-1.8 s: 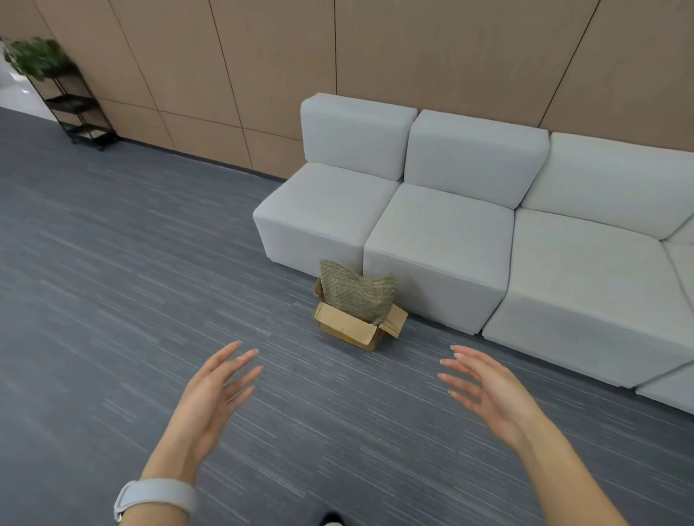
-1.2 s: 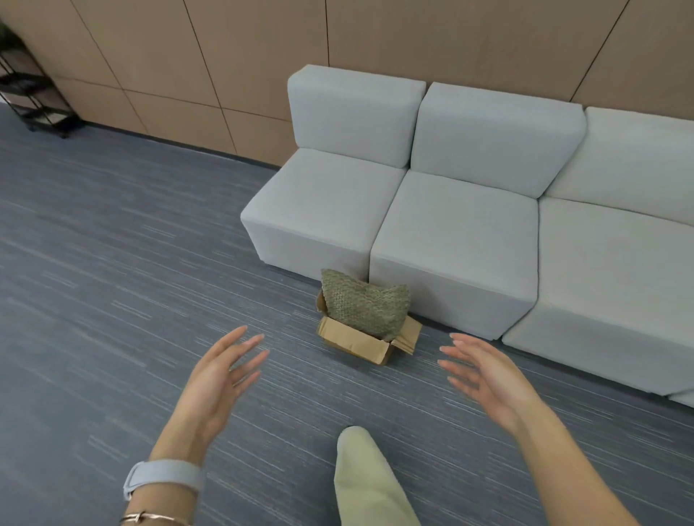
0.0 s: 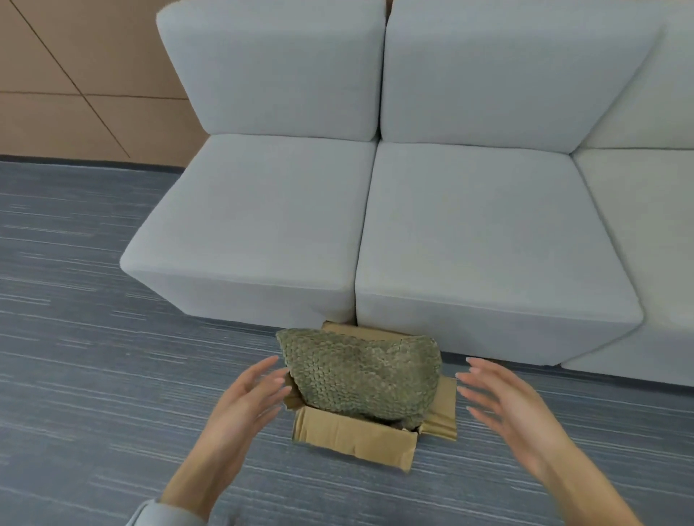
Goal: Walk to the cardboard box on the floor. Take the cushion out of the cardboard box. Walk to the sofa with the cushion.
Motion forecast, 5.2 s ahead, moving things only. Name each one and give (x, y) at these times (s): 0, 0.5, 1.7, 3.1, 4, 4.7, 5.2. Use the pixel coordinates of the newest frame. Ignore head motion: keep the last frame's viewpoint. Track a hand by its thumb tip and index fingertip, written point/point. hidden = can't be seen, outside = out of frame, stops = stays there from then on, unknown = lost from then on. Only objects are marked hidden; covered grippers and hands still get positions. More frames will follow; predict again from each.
green textured cushion: (361, 381) (363, 383) (366, 362) hidden hidden hidden hidden
left hand: (290, 381)/(285, 357) (309, 380)/(297, 361) (316, 348)/(311, 334) unknown
right hand: (469, 371)/(460, 360) (431, 380)/(430, 371) (407, 381)/(416, 352) unknown

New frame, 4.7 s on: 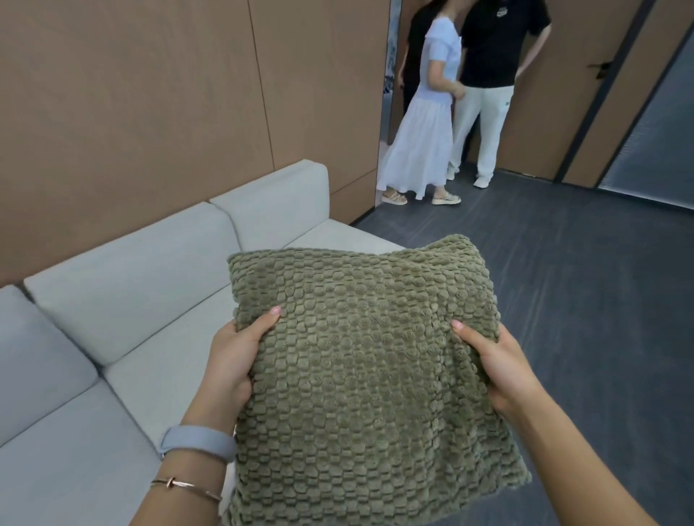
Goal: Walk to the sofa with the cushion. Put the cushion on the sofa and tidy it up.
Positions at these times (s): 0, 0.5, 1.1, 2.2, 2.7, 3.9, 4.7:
green textured cushion: (369, 385) (395, 279) (423, 221) (358, 191) (316, 194) (300, 205) (303, 193)
left hand: (283, 308)/(281, 307) (334, 229)/(329, 232) (367, 198)/(363, 201) (317, 185)/(312, 193) (290, 198)/(283, 202) (272, 207)/(264, 211) (267, 195)/(254, 198)
right hand: (451, 321)/(455, 308) (449, 238)/(452, 234) (442, 185)/(438, 184) (362, 165)/(359, 166) (328, 181)/(325, 175) (316, 192)/(313, 189) (313, 171)/(314, 166)

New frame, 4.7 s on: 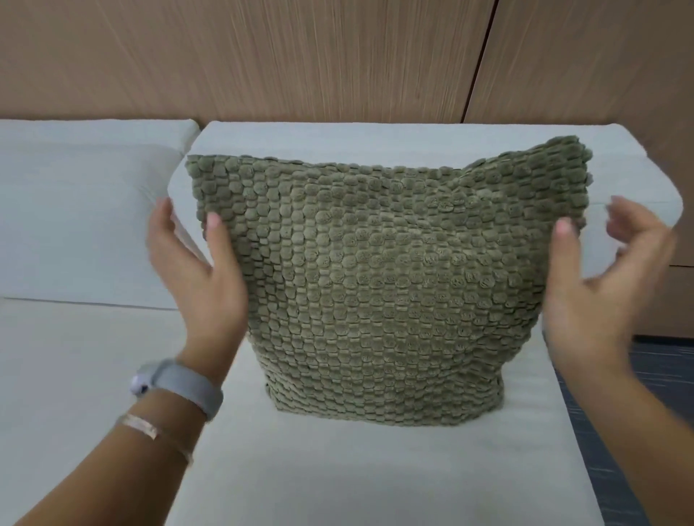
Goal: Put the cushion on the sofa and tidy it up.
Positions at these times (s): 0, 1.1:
left hand: (217, 213)/(173, 193) (352, 342)/(366, 255)
right hand: (561, 216)/(598, 190) (492, 427)/(465, 386)

